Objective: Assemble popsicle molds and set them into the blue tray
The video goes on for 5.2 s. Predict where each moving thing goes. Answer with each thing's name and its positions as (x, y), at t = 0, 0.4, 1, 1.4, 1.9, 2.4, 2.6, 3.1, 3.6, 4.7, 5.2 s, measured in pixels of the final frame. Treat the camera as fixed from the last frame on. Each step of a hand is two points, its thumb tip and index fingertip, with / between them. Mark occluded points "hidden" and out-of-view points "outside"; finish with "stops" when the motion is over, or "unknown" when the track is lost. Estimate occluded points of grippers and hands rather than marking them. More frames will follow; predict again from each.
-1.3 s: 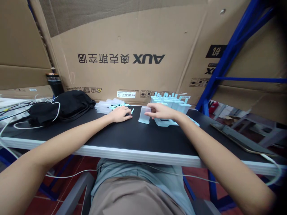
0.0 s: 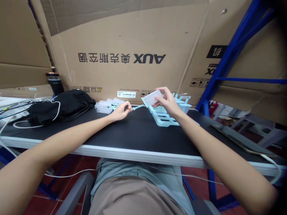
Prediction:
translucent popsicle mold cup: (152, 99) (151, 99) (150, 101) (151, 100) (142, 109) (144, 116) (144, 110) (176, 102) (179, 108) hidden (182, 109)
light blue slotted mold lid: (144, 103) (144, 103) (143, 105) (144, 104) (135, 110) (138, 109) (147, 103) (182, 97) hidden hidden (184, 104)
light blue popsicle stick: (138, 107) (137, 107) (136, 108) (137, 107) (132, 108) (134, 105) (148, 98) (186, 93) hidden hidden (186, 101)
left hand: (132, 110)/(129, 109) (131, 109)/(126, 109) (132, 110)/(126, 109) (133, 109)/(126, 108) (133, 110)/(128, 108) (137, 111)/(134, 104) (138, 116)/(138, 102) (130, 116)/(130, 115) (128, 114)/(132, 115) (120, 103)/(118, 99) (114, 106)/(112, 103)
right hand: (154, 97)/(155, 91) (153, 98)/(155, 92) (152, 100)/(153, 94) (153, 99)/(154, 93) (144, 110)/(148, 104) (139, 116)/(138, 107) (144, 107)/(148, 103) (183, 98)/(180, 94) (177, 106)/(173, 102) (171, 110)/(165, 101) (137, 111)/(135, 104)

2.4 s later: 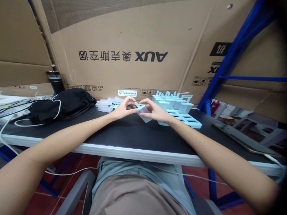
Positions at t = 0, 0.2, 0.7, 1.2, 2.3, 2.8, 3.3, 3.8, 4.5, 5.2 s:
translucent popsicle mold cup: (146, 115) (146, 109) (178, 101) (181, 107) hidden (184, 108) stops
light blue slotted mold lid: (139, 107) (149, 102) (184, 95) hidden hidden (186, 103) stops
light blue popsicle stick: (135, 104) (150, 97) (189, 92) hidden hidden (189, 99) stops
light blue slotted mold lid: hidden hidden hidden hidden hidden (119, 108) (124, 109) (130, 114) (135, 115) (136, 116)
left hand: (138, 110)/(136, 103) (139, 114)/(140, 101) (131, 115)/(131, 114) (129, 113)/(133, 114) (121, 102)/(119, 98) (115, 105)/(113, 102) (125, 109)/(122, 110) (125, 107)/(125, 104) (130, 104)/(131, 105) (129, 114)/(131, 114)
right hand: (141, 115)/(139, 106) (145, 106)/(149, 101) (185, 97)/(183, 93) (179, 105)/(174, 101) (172, 109)/(167, 100) (138, 110)/(136, 103) (134, 117)/(133, 117) (140, 117)/(130, 111) (137, 116)/(138, 117) (138, 116)/(137, 116)

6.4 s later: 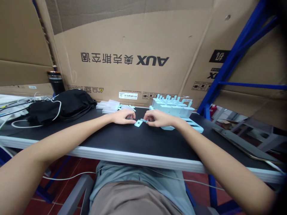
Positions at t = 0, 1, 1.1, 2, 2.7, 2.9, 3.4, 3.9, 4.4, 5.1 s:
light blue slotted mold lid: (139, 123) (138, 123) (138, 123) (138, 122) (140, 122) (140, 122) hidden hidden hidden (146, 125)
light blue slotted mold lid: hidden (130, 120) (130, 120) (130, 120) (130, 120) (130, 120) (132, 119) (133, 123) (134, 124) (134, 126)
translucent popsicle mold cup: hidden (102, 106) (102, 106) (102, 106) (102, 106) (102, 106) (103, 106) (117, 107) (122, 98) (127, 105)
light blue slotted mold lid: hidden hidden hidden hidden (124, 115) (124, 115) (124, 115) (124, 115) (124, 115) (137, 103)
left hand: (135, 122)/(134, 120) (127, 114)/(127, 109) (127, 114)/(127, 109) (132, 116)/(131, 116) (110, 105)/(110, 105) (107, 103)/(106, 104) (107, 106)/(106, 106) (113, 107)/(111, 108) (119, 92)/(117, 93) (127, 109)/(130, 98)
right hand: (150, 124)/(146, 123) (143, 122)/(142, 122) (142, 122)/(141, 121) (142, 125)/(143, 124) (140, 122)/(140, 122) (140, 124)/(140, 122) (133, 128)/(130, 123) (136, 125)/(139, 124) (140, 126)/(138, 125) (129, 115)/(126, 114)

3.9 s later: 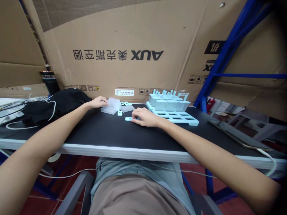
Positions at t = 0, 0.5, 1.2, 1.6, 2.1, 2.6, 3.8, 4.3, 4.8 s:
light blue popsicle stick: (137, 113) (137, 113) (137, 113) (137, 113) (137, 113) (137, 113) (137, 113) (138, 108) (139, 102)
translucent popsicle mold cup: (113, 104) (117, 95) (122, 101) (129, 109) (127, 111) (111, 98) (128, 110) stops
light blue slotted mold lid: (120, 113) (120, 113) (130, 99) (136, 92) (127, 108) (111, 92) (127, 106) stops
left hand: (109, 105)/(107, 106) (114, 89)/(112, 90) (123, 105)/(125, 95) (133, 114)/(134, 110) (133, 114)/(133, 108) (117, 94)/(116, 93) (130, 115)/(133, 109) (131, 117)/(134, 110) (130, 115)/(133, 110)
right hand: (132, 121)/(135, 120) (136, 121)/(134, 121) (125, 112)/(122, 110) (139, 94)/(134, 92) (132, 108)/(132, 106) (131, 103)/(128, 103) (145, 114)/(143, 112) (141, 119)/(139, 115) (148, 105)/(146, 102)

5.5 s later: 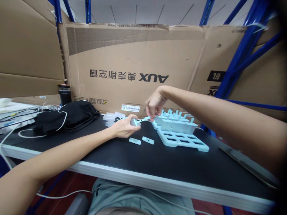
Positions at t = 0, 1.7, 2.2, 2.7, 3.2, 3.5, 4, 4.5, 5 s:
light blue popsicle stick: (144, 119) (202, 118) (197, 120) (197, 121) (197, 122) (195, 122) (194, 123) (196, 123) (198, 124)
translucent popsicle mold cup: (134, 122) (197, 130) (194, 132) stops
light blue slotted mold lid: (136, 122) (199, 122) (195, 125) (194, 125) stops
left hand: (135, 130)/(139, 128) (150, 145)/(150, 142) (150, 145)/(151, 142) (151, 145)/(151, 142) (187, 133)/(184, 126) (195, 129)/(191, 121) (194, 129)/(193, 124) (195, 130)/(193, 126) (197, 129)/(192, 128)
right hand: (150, 121)/(150, 120) (201, 122)/(199, 119) (196, 127)/(197, 126) unknown

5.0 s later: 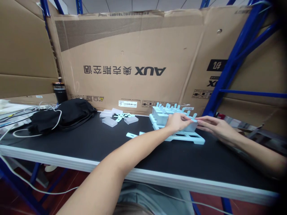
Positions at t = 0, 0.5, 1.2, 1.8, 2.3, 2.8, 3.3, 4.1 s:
light blue slotted mold lid: (142, 133) (142, 133) (142, 133) (139, 128) (139, 120) stops
left hand: (195, 121)/(190, 121) (187, 125)/(191, 121) (169, 128)/(178, 118) (133, 125)/(132, 117) (136, 124)/(136, 110) (136, 122)/(137, 110) (138, 125)/(136, 112) (136, 121)/(137, 106)
right hand: (198, 122)/(195, 120) (197, 125)/(196, 121) (197, 122)/(199, 114) (144, 131)/(146, 132) (138, 120)/(141, 122) (141, 119)/(143, 122) (139, 119)/(141, 124) (138, 119)/(138, 124)

